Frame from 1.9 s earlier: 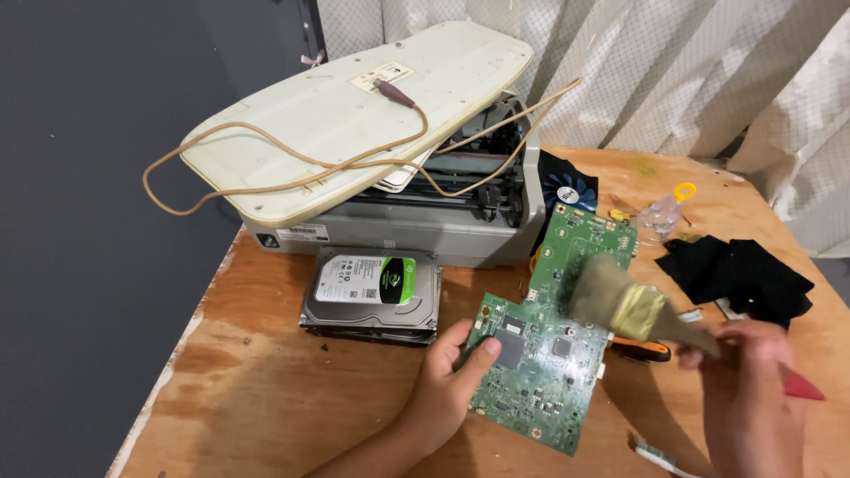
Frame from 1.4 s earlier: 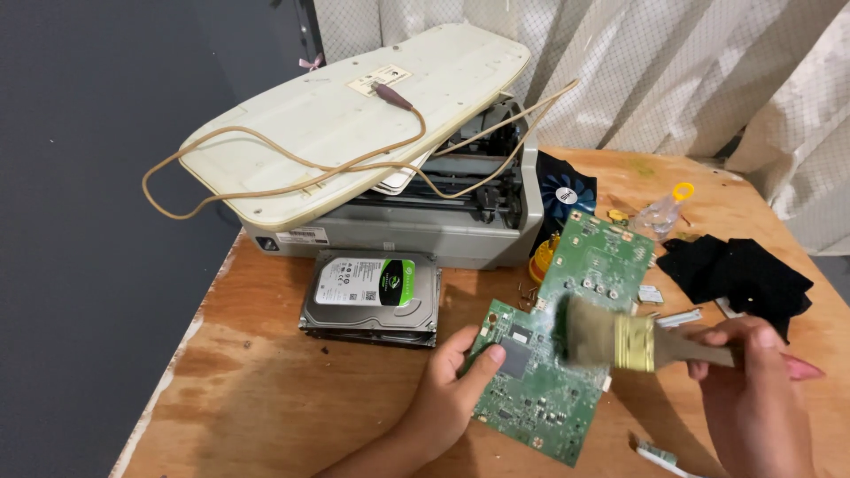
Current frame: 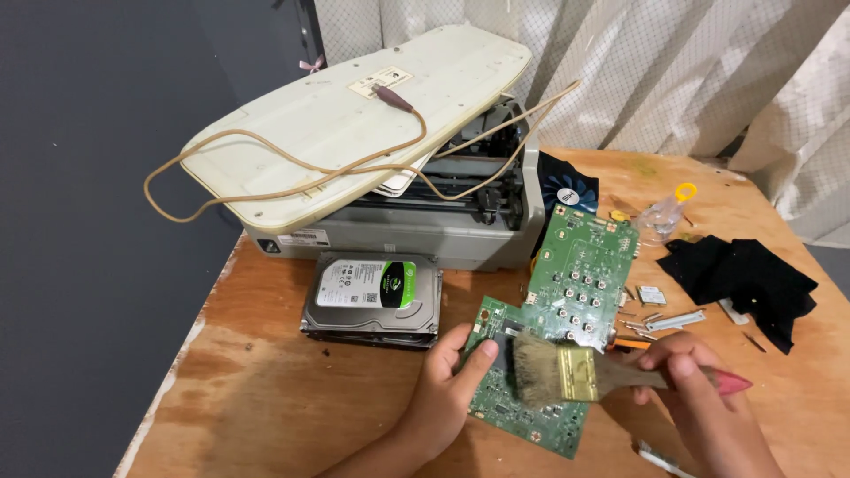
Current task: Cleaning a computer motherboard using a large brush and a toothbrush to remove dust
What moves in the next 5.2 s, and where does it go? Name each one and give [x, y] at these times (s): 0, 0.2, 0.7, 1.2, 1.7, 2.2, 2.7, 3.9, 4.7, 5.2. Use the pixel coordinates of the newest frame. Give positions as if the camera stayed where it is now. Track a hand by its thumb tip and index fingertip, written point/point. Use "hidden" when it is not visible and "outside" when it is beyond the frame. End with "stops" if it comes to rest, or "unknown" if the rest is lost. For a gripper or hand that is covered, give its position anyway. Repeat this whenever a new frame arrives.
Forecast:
green motherboard: [555, 329] [554, 331] [555, 327] [553, 328] [559, 331] [560, 328] [558, 328] [551, 328] [558, 301] [627, 325]
large paintbrush with red-tipped handle: [614, 374] [628, 361] [616, 375] [611, 373] [631, 370] [632, 362] [604, 374] [637, 349] [606, 380] [734, 331]
left hand: [493, 343]/[503, 349] [492, 343]/[502, 349] [493, 343]/[503, 348] [491, 342]/[503, 345] [497, 346]/[505, 354] [492, 344]/[496, 360] [475, 337]/[491, 343] [472, 339]/[472, 324] [545, 436]/[543, 371] [551, 420]/[563, 388]
right hand: [678, 356]/[650, 370] [696, 355]/[664, 360] [680, 356]/[646, 375] [681, 359]/[649, 369] [699, 361]/[668, 372] [705, 357]/[672, 366] [673, 363]/[640, 374] [706, 343]/[673, 353] [590, 443]/[580, 407] [672, 394]/[728, 385]

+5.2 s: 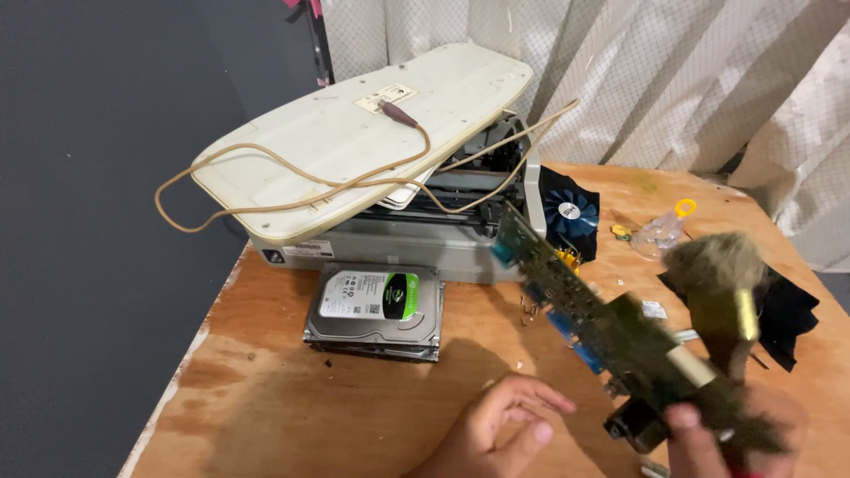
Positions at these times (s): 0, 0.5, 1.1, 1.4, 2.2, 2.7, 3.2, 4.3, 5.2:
green motherboard: [624, 339] [562, 364] [530, 337] [523, 333] [522, 333] [522, 335] [522, 335] [525, 335] [531, 343]
large paintbrush with red-tipped handle: [730, 345] [738, 350] [748, 356] [705, 352] [665, 352] [633, 385] [629, 387] [658, 376] [647, 381]
left hand: [548, 432]/[560, 400] [536, 407]/[542, 400] [519, 386]/[520, 382] [517, 385]/[513, 384] [513, 384]/[515, 368] [516, 386]/[515, 373] [512, 385]/[513, 370] [515, 385]/[515, 376] [522, 391]/[520, 384]

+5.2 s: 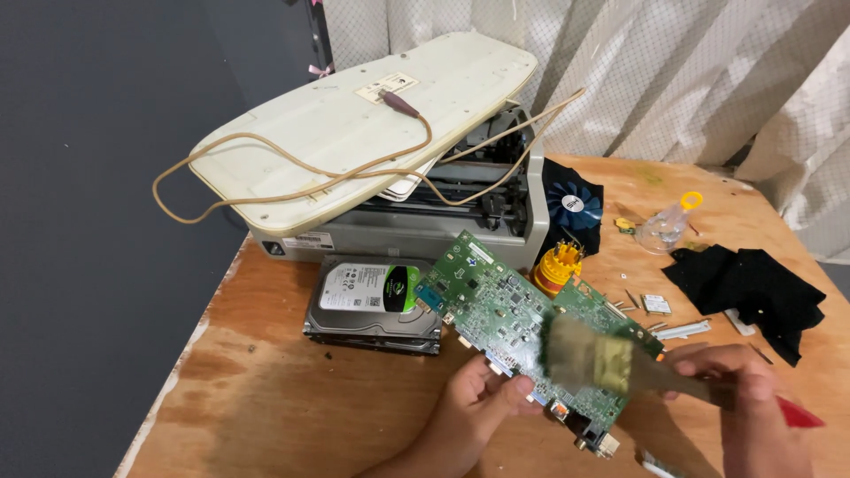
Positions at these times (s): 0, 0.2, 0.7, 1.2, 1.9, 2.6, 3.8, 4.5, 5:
green motherboard: [537, 335] [538, 338] [533, 332] [539, 348] [552, 358] [559, 364] [549, 358] [548, 353] [552, 360]
large paintbrush with red-tipped handle: [653, 373] [671, 377] [675, 379] [639, 382] [637, 380] [638, 374] [633, 380] [633, 381] [624, 383]
left hand: [528, 382]/[525, 375] [525, 381]/[527, 369] [519, 376]/[522, 366] [535, 393]/[540, 378] [542, 402]/[548, 386] [545, 406]/[555, 388] [540, 403]/[548, 382] stops
right hand: [743, 371]/[690, 375] [770, 364]/[714, 377] [771, 365]/[715, 379] [720, 385]/[670, 379] [720, 376]/[670, 385] [716, 365]/[672, 375] [710, 370]/[671, 384] [724, 387]/[671, 387] [710, 387]/[661, 381]

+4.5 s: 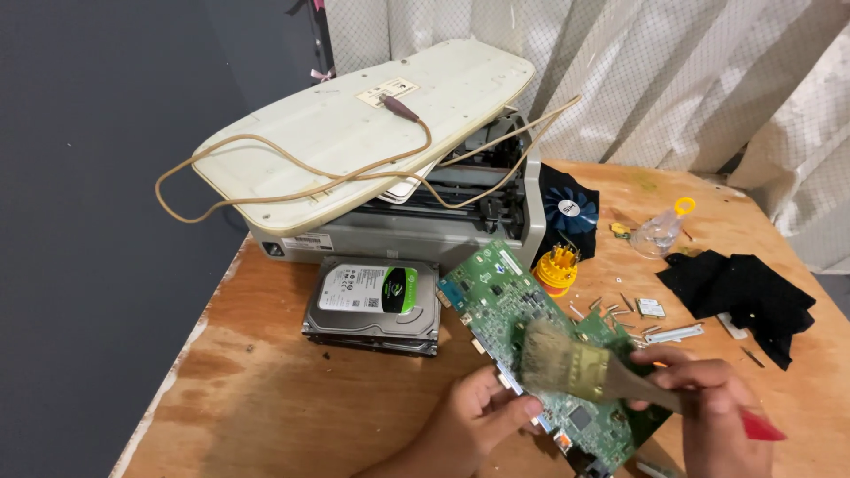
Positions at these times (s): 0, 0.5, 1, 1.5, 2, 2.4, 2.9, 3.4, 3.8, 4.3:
green motherboard: [545, 356] [548, 363] [542, 357] [542, 350] [543, 357] [542, 357] [545, 357] [547, 358] [556, 370] [558, 373]
large paintbrush with red-tipped handle: [627, 384] [618, 386] [614, 384] [632, 383] [618, 386] [618, 387] [628, 387] [625, 387] [636, 393] [634, 368]
right hand: [716, 390]/[664, 391] [702, 390]/[655, 384] [693, 381]/[649, 390] [714, 379]/[662, 386] [702, 385]/[652, 388] [704, 391]/[651, 391] [715, 391]/[662, 393] stops

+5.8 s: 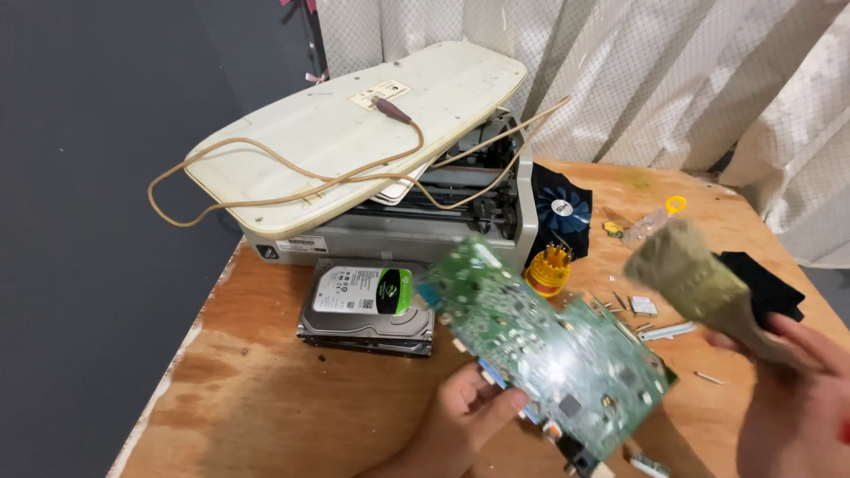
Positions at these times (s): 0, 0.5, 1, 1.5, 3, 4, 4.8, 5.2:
green motherboard: [545, 349] [541, 351] [546, 360] [527, 351] [523, 351] [522, 360] stops
large paintbrush with red-tipped handle: [744, 332] [710, 322] [747, 307] [673, 335] [667, 349] stops
white and blue toothbrush: [662, 475] [662, 475] [662, 475] [662, 475] [642, 335] [644, 337] [623, 364] [634, 348]
left hand: [522, 398]/[526, 374] [532, 407]/[539, 385] [511, 382]/[504, 388] [499, 373]/[492, 386] [514, 386]/[511, 360] [523, 407]/[508, 367] [525, 410]/[519, 371] [531, 410]/[525, 368]
right hand: [771, 361]/[779, 335] [684, 362]/[725, 350] [754, 333]/[736, 322] [654, 372]/[651, 323] [663, 366]/[633, 340] [674, 368]/[664, 358] [649, 373]/[656, 371] [640, 372]/[646, 363]

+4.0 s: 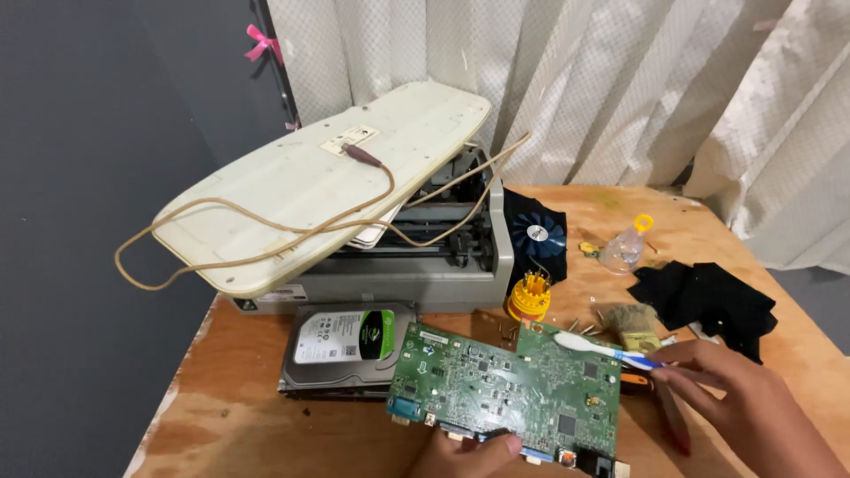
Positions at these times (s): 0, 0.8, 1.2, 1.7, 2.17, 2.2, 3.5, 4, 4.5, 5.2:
green motherboard: [509, 390] [505, 394] [508, 396] [509, 395] [511, 399] [510, 398] [484, 372] stops
white and blue toothbrush: [624, 356] [603, 386] [610, 371] [601, 382] [597, 421] [594, 421] [624, 383] [634, 375] [629, 394] [618, 403]
left hand: [513, 440]/[496, 399] [516, 444]/[507, 402] [521, 445]/[512, 399] [520, 447]/[505, 407] [521, 449]/[506, 450] [521, 449]/[512, 439] [497, 418]/[497, 426] [495, 411]/[481, 416] [496, 413]/[456, 418] [487, 412]/[473, 381]
right hand: [658, 384]/[647, 374] [634, 393]/[640, 389] [625, 392]/[630, 382] [619, 397]/[635, 394] [613, 430]/[621, 416] [616, 423]/[623, 410] [638, 388]/[653, 389] [650, 382]/[656, 382] [637, 394]/[656, 405] [625, 398]/[643, 410]

